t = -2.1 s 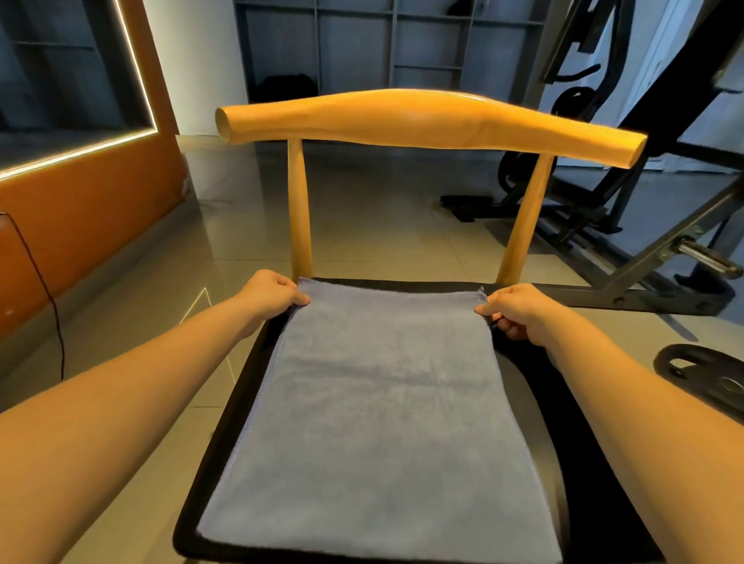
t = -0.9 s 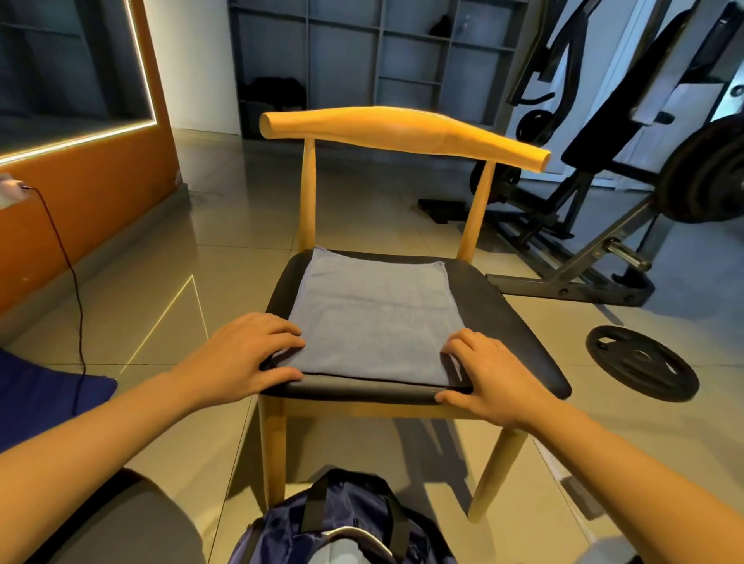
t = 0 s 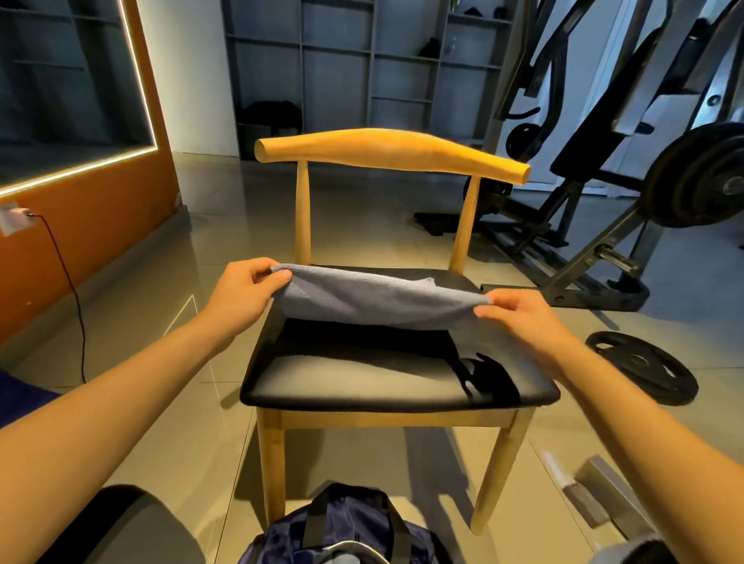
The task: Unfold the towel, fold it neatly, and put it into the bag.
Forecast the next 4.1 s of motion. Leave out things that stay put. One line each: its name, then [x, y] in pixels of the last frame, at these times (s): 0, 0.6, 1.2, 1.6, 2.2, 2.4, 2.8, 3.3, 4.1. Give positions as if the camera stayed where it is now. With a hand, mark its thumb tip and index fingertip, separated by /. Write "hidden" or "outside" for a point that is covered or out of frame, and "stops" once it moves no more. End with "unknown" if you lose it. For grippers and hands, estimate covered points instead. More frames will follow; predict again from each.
blue-grey towel: [379, 299] [376, 344] [383, 347] [386, 343] [382, 345] [373, 337] [395, 330] [393, 314] [396, 317]
left hand: [286, 268]/[294, 271] [290, 279]/[299, 288] [318, 293]/[313, 305] [322, 284]/[316, 293] [328, 315]/[314, 312] [321, 285]/[319, 282] [388, 283]/[389, 272] [430, 378]/[409, 354] [381, 347]/[376, 348]
right hand: [478, 312]/[472, 318] [475, 328]/[465, 333] [467, 329]/[462, 331] [468, 319]/[461, 325] [436, 322]/[445, 324] [434, 327]/[439, 324] [445, 343]/[446, 343] [446, 329]/[443, 326] [437, 360]/[435, 326]

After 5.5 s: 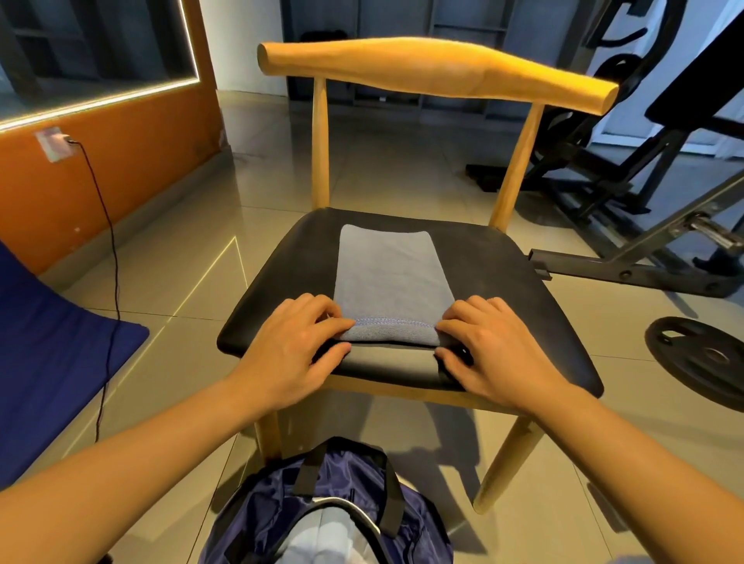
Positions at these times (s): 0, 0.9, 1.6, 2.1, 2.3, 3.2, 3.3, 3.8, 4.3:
left hand: [348, 341]/[351, 323] [349, 306]/[336, 311] [345, 298]/[344, 310] [354, 302]/[347, 303] [353, 321]/[350, 299] [361, 289]/[365, 292] [365, 300]/[368, 299] [370, 276]/[362, 290] [385, 269]/[386, 264]
right hand: [439, 344]/[438, 339] [432, 318]/[449, 322] [433, 319]/[447, 336] [429, 317]/[433, 319] [423, 336]/[434, 322] [428, 313]/[410, 303] [432, 314]/[412, 308] [410, 303]/[404, 289] [409, 297]/[404, 275]

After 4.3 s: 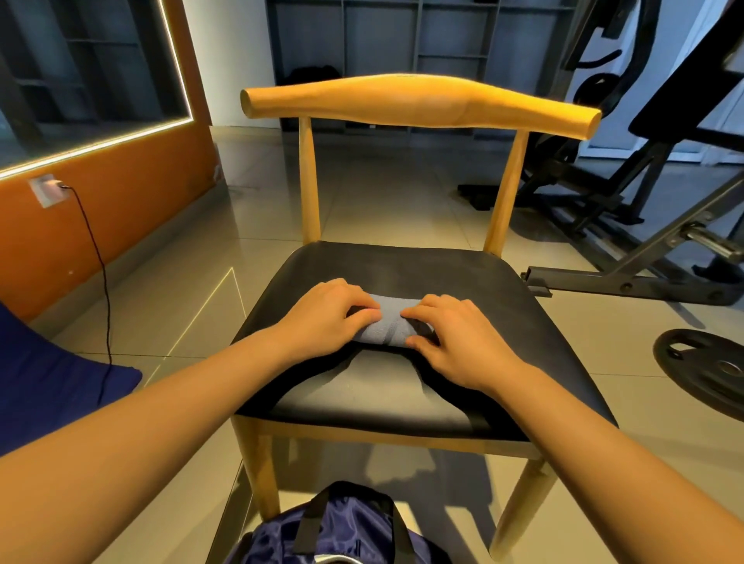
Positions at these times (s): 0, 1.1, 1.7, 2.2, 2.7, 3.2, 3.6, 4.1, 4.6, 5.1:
blue-grey towel: [388, 322] [395, 304] [386, 316] [399, 388] outside outside outside outside outside outside
left hand: [379, 307]/[380, 301] [381, 282]/[374, 300] [394, 296]/[360, 317] [387, 330]/[371, 348] [378, 507]/[345, 524] outside [366, 559]/outside [381, 535]/[381, 545] [378, 544]/[379, 556] outside
right hand: [405, 336]/[399, 312] [416, 292]/[415, 302] [416, 304]/[410, 304] [416, 390]/[418, 380] outside/[348, 548] outside outside outside outside outside

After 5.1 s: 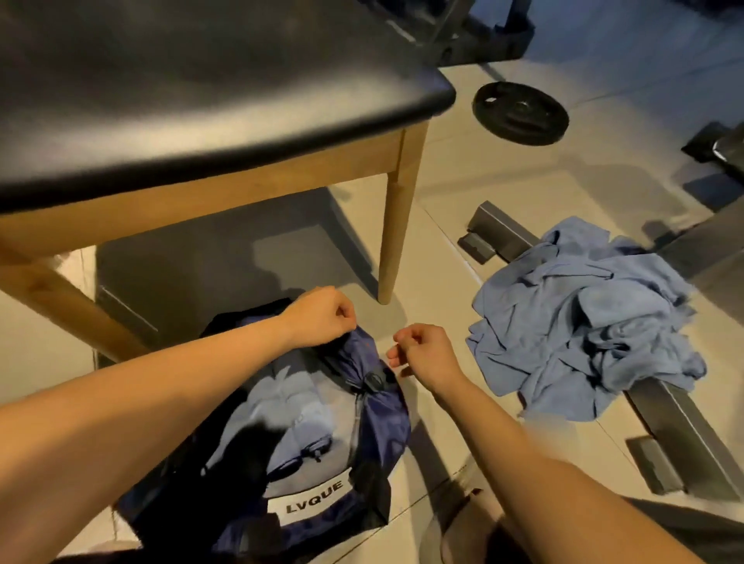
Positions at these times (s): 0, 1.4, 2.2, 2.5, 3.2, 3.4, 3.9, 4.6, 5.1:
blue-grey towel: hidden [554, 236] outside outside [255, 66] [268, 81] [283, 32] [217, 32] [204, 28]
left hand: [347, 322]/[347, 331] [547, 174]/[547, 189] outside unknown
right hand: [403, 339]/[394, 347] [578, 233]/[579, 234] outside unknown

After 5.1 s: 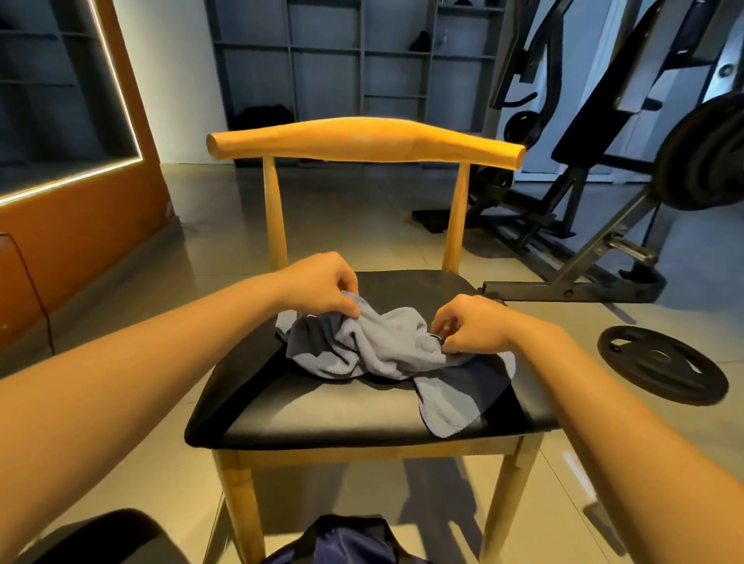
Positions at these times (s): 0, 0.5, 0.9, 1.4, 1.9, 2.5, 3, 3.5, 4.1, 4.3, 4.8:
blue-grey towel: [398, 355] [406, 317] [424, 301] [424, 333] [423, 338] [398, 320] [396, 342] [387, 349] [399, 334] [392, 339] [385, 342]
left hand: [360, 312]/[351, 309] [336, 227]/[332, 238] [326, 180]/[313, 182] [370, 269]/[377, 273] [375, 319]/[368, 318] [379, 269]/[360, 274] [360, 310]/[358, 294] [343, 310]/[344, 294] [349, 294]/[350, 279] [350, 291]/[346, 277] [345, 287]/[350, 278]
right hand: [444, 347]/[431, 341] [462, 259]/[470, 276] [497, 251]/[497, 272] [462, 266]/[460, 271] [463, 294]/[453, 284] [441, 272]/[429, 262] [403, 315]/[391, 306] [372, 314]/[378, 315] [383, 289]/[389, 295] [375, 293]/[379, 302] [368, 297]/[370, 308]

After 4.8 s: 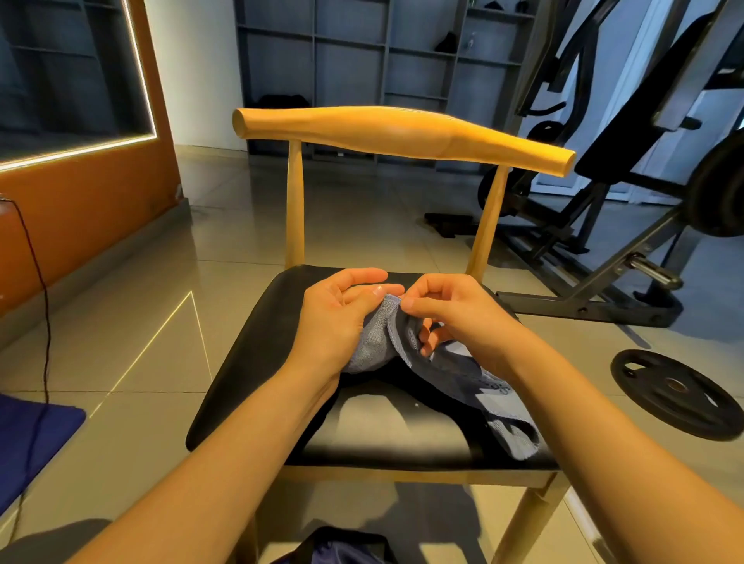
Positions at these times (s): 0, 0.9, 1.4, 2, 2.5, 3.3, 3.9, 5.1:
blue-grey towel: [421, 355] [431, 346] [433, 351] [437, 346] [464, 334] [463, 328] [453, 284] [457, 344]
left hand: [377, 288]/[383, 279] [384, 302]/[383, 301] [399, 302]/[406, 304] [398, 301]/[409, 297] [453, 318]/[458, 311] [477, 340]/[470, 352] [426, 238]/[418, 241] [362, 302]/[361, 303]
right hand: [401, 301]/[403, 314] [407, 292]/[408, 302] [406, 299]/[409, 312] [407, 284]/[419, 294] [463, 247]/[465, 251] [493, 242]/[491, 245] [554, 187]/[541, 192] [552, 289]/[547, 279]

